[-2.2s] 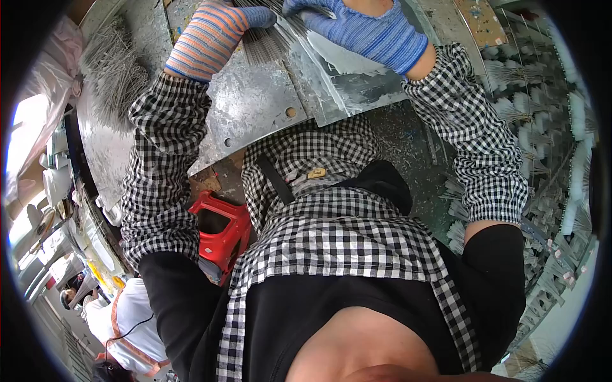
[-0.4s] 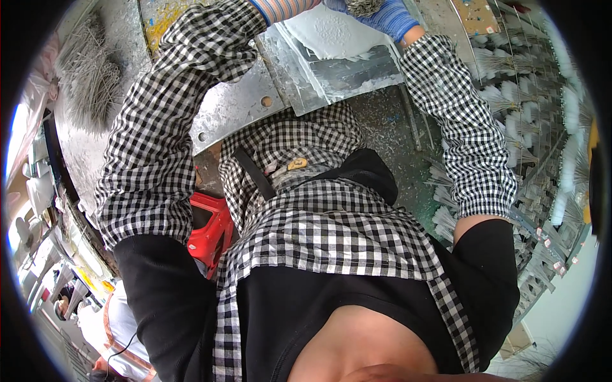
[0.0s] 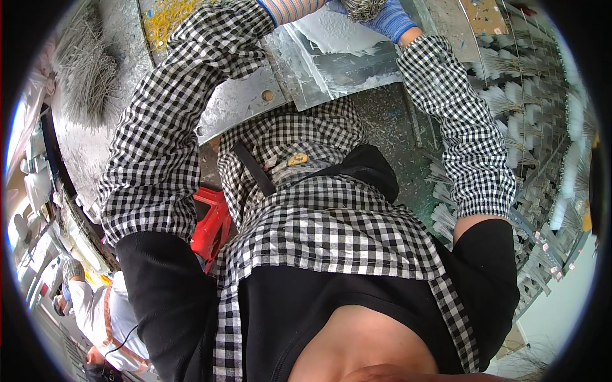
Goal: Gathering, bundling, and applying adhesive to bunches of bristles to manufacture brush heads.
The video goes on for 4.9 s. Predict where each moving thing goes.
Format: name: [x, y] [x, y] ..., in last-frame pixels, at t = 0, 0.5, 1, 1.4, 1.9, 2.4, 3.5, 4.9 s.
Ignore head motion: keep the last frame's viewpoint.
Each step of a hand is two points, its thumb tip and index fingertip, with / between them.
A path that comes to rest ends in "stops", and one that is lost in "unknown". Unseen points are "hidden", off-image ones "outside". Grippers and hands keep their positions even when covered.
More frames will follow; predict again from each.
bundle of grey wire bristles: [363, 10] [374, 7] outside [267, 47] hidden hidden hidden hidden
thin glue-coated spreading rod: [404, 97] [404, 97] [404, 97] [404, 97] [404, 97] [404, 97] [404, 97] [403, 33]
left hand: outside outside outside [237, 42]/[270, 22] unknown

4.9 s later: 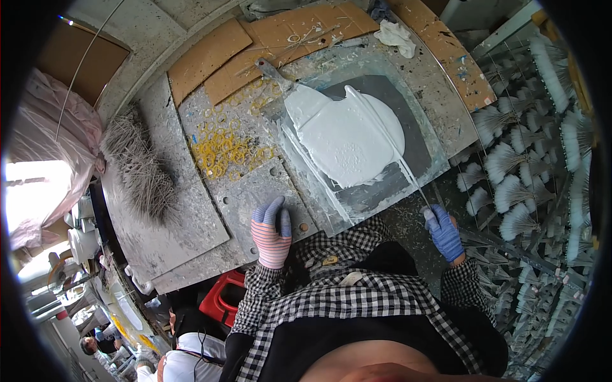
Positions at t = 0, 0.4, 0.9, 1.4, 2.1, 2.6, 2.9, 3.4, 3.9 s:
thin glue-coated spreading rod: [390, 145] [392, 146] [394, 148] [394, 148] [361, 169] [353, 175] [344, 178] [369, 168] [389, 145]
right hand: [428, 212]/[426, 213] [432, 216]/[429, 208] [436, 217]/[433, 215] [435, 218]/[431, 216] [416, 236]/[410, 233] [410, 242]/[405, 237] [404, 245]/[401, 240] [418, 234]/[413, 232] [432, 217]/[429, 209]

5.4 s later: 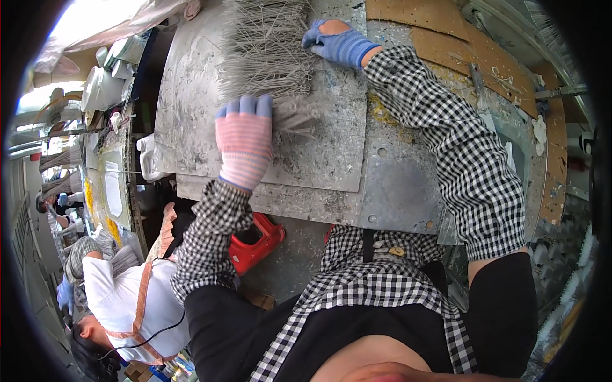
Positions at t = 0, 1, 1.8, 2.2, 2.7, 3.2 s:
bundle of grey wire bristles: [282, 115] [286, 176] [290, 183] [251, 166] [353, 207] [384, 249]
left hand: [265, 121]/[268, 94] [276, 176]/[278, 160] [275, 189]/[282, 168] [259, 184]/[250, 169] [377, 230]/[377, 210] [398, 254]/[405, 230]
right hand: [309, 49]/[303, 44] [263, 114]/[242, 113] [317, 158]/[324, 149] [341, 177]/[344, 170] [341, 231]/[355, 172] [372, 263]/[363, 240]

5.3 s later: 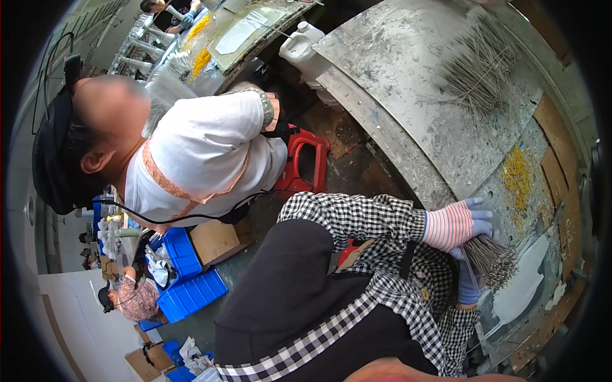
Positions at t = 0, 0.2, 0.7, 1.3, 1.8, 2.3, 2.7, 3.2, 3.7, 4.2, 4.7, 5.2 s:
bundle of grey wire bristles: [486, 260] [481, 262] [450, 250] [443, 245] [480, 280] [498, 288] [450, 257] [457, 266] [426, 283] [464, 290] [499, 243] [498, 235]
left hand: [457, 256]/[487, 227] [455, 255]/[484, 228] [439, 276]/[443, 259] [421, 264]/[427, 254] [413, 235]/[414, 224] [420, 252]/[419, 246] [432, 276]/[438, 264] [420, 311]/[442, 290] [419, 272]/[411, 288] [463, 320]/[491, 309] [499, 262]/[507, 250] [507, 248]/[512, 235]
right hand: [462, 243]/[478, 225] [461, 241]/[475, 222] [430, 275]/[436, 261] [437, 268]/[433, 258] [458, 299]/[465, 289] [473, 284]/[479, 279] [435, 276]/[433, 265] [431, 292]/[439, 269] [418, 283]/[423, 270] [452, 278]/[459, 252] [525, 246]/[548, 220] [462, 245]/[480, 192]

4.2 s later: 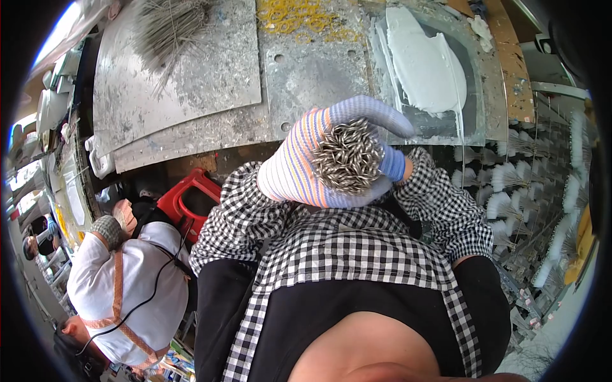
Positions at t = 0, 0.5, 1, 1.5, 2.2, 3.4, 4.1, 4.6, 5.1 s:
bundle of grey wire bristles: [347, 158] [329, 74] [312, 73] [292, 72] [302, 147] [341, 137] [341, 135] [338, 149] [351, 139]
left hand: [379, 189]/[398, 137] [356, 85]/[348, 65] [350, 63]/[345, 48] [340, 78]/[324, 50] [318, 146]/[288, 86] [313, 170]/[319, 154] [336, 167]/[331, 156] [315, 155]/[313, 142] [325, 162]/[314, 127]
right hand: [324, 163]/[309, 132] [300, 45]/outside [227, 164]/[185, 106] [321, 122]/[305, 6] [314, 158]/[326, 118] [336, 176]/[328, 173] [336, 175]/[327, 167] [331, 191]/[327, 178] [341, 193]/[330, 173]

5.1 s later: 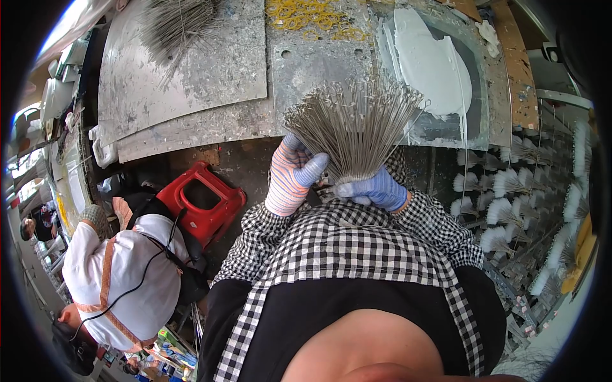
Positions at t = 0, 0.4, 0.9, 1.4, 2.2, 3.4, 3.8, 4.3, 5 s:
bundle of grey wire bristles: [354, 136] [367, 136] [341, 139] [342, 176] [316, 73] [330, 69] [326, 71] [339, 89] [312, 107]
left hand: [326, 157]/[317, 123] [324, 167]/[319, 150] [333, 191]/[326, 155] [362, 215]/[389, 116] [345, 77]/[338, 57] [346, 80]/[340, 64] [344, 80]/[335, 65] [355, 89]/[344, 67] [359, 120]/[346, 77]
right hand: [341, 189]/[332, 169] [353, 186]/[341, 165] [342, 171]/[332, 167] [309, 158]/[314, 131] [354, 50]/[343, 12] [375, 85]/[380, 54] [374, 121]/[376, 103] [319, 115]/[326, 79] [310, 131]/[312, 93]

